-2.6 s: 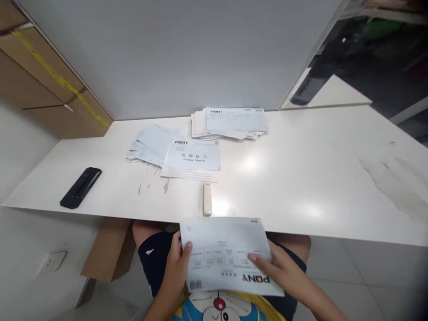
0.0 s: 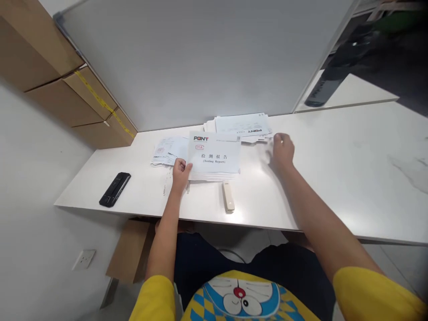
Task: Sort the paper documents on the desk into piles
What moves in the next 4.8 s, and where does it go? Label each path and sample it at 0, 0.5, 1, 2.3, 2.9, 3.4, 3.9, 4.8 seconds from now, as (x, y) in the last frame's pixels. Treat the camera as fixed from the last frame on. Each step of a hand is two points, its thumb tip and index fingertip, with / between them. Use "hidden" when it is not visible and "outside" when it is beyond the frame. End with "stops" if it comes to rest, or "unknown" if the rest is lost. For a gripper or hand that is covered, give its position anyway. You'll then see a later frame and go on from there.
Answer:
PONY Testing Report cover document: (214, 154) (230, 166) (222, 165) (236, 252) (267, 231) hidden hidden (238, 128)
left hand: (192, 164)/(183, 168) (201, 170)/(188, 170) (199, 171)/(191, 164) (196, 174)/(200, 169) (221, 177)/(221, 168) (241, 177)/(245, 170) (200, 160)/(201, 154) (188, 167)/(189, 165)
right hand: (274, 134)/(268, 135) (271, 148)/(248, 145) (249, 154)/(240, 154) (271, 228)/(262, 217) (300, 232)/(296, 222) unknown

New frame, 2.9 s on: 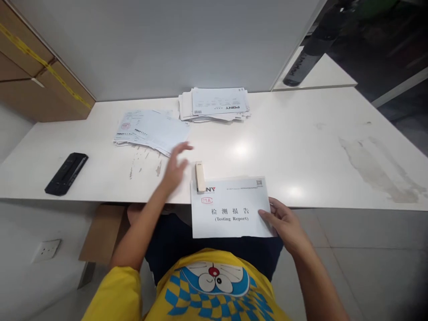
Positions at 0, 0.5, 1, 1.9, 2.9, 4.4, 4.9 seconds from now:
PONY Testing Report cover document: (231, 210) hidden hidden (212, 104) stops
mostly blank PONY document: (163, 132) (163, 132) (163, 132) (168, 133) (181, 143) (184, 139) (188, 143)
left hand: (190, 159)/(191, 149) (210, 159)/(215, 151) (171, 140)/(172, 133) (157, 147)/(158, 145) (138, 141)/(132, 140) (162, 159)/(160, 154) unknown

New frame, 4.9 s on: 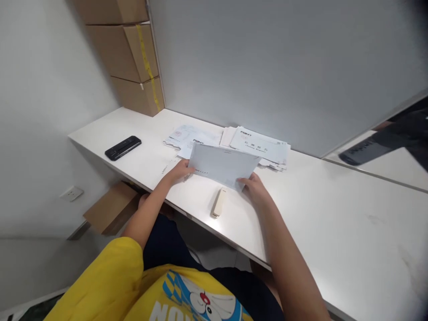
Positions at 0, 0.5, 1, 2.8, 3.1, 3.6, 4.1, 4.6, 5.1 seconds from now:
mostly blank PONY document: (223, 166) (230, 168) (230, 166) hidden (267, 156) (260, 144) stops
PONY printed form with two QR codes: (199, 141) (199, 141) (199, 141) (199, 141) (199, 141) (194, 150) (206, 148) (206, 156) (221, 145)
right hand: (241, 177)/(239, 170) (239, 177)/(241, 171) (253, 179)/(254, 173) unknown

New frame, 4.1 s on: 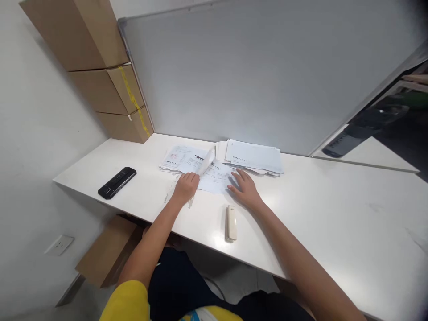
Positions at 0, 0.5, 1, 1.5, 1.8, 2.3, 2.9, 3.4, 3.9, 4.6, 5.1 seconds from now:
PONY printed form with two QR codes: (209, 169) (210, 178) (224, 168) (234, 169) (227, 175) (225, 173) (260, 285) (269, 276) (271, 277) (269, 276) (263, 210)
left hand: (197, 180)/(199, 181) (190, 173)/(185, 166) (196, 174)/(190, 165) (201, 183)/(201, 175) (204, 180)/(202, 176) (202, 174)/(201, 175) (206, 175)/(207, 185) (234, 206)/(234, 200) (249, 232)/(254, 219) (248, 234)/(251, 221) (206, 186)/(207, 174)
right hand: (228, 185)/(230, 174) (228, 186)/(232, 174) (254, 173)/(252, 166) (249, 175)/(255, 161) (249, 174)/(263, 156) (240, 176)/(238, 175) (290, 297)/(282, 287) (297, 291)/(291, 286) (296, 287)/(290, 282) (294, 286)/(285, 278) unknown

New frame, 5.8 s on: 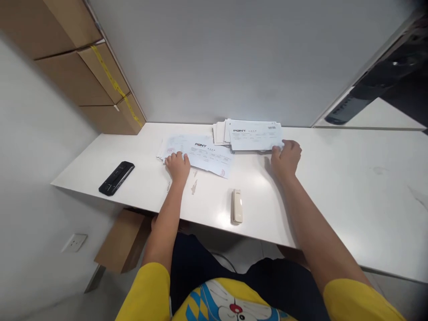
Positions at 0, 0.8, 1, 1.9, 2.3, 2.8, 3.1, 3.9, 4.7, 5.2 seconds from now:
PONY printed form with red stamp: (207, 155) (207, 155) (207, 155) (207, 155) (207, 155) (207, 155) (207, 155) (209, 170) stops
left hand: (182, 155)/(179, 153) (172, 157)/(162, 154) (170, 156)/(162, 155) (169, 158)/(164, 156) (167, 158)/(163, 154) (159, 154)/(155, 155) (160, 154)/(157, 155) (189, 161)/(189, 158) (193, 161)/(193, 160) (193, 161)/(193, 159)
right hand: (272, 148)/(275, 144) (242, 165)/(237, 164) (242, 166)/(236, 164) (233, 170)/(228, 163) (233, 169)/(228, 161) (232, 170)/(227, 161) (232, 169)/(227, 160) (228, 171)/(226, 157) stops

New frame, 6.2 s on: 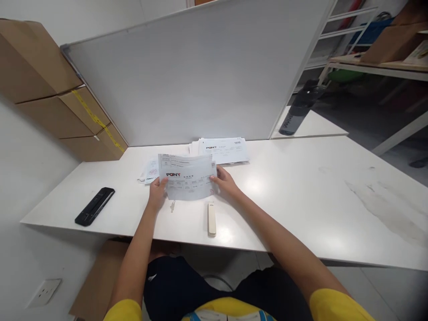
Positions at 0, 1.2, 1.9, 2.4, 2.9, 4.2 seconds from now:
PONY printed form with red stamp: (189, 179) (216, 267) (249, 262) (232, 191) (224, 153) (219, 151)
printed sheet with round red seal: (151, 171) (151, 171) (151, 171) (151, 171) (151, 171) (160, 167)
left hand: (168, 177)/(169, 175) (181, 182)/(185, 182) (226, 228)/(240, 222) (206, 204)/(211, 189) (175, 177)/(176, 171) (173, 177)/(176, 177)
right hand: (211, 175)/(210, 167) (250, 258)/(243, 251) (279, 266)/(274, 256) unknown

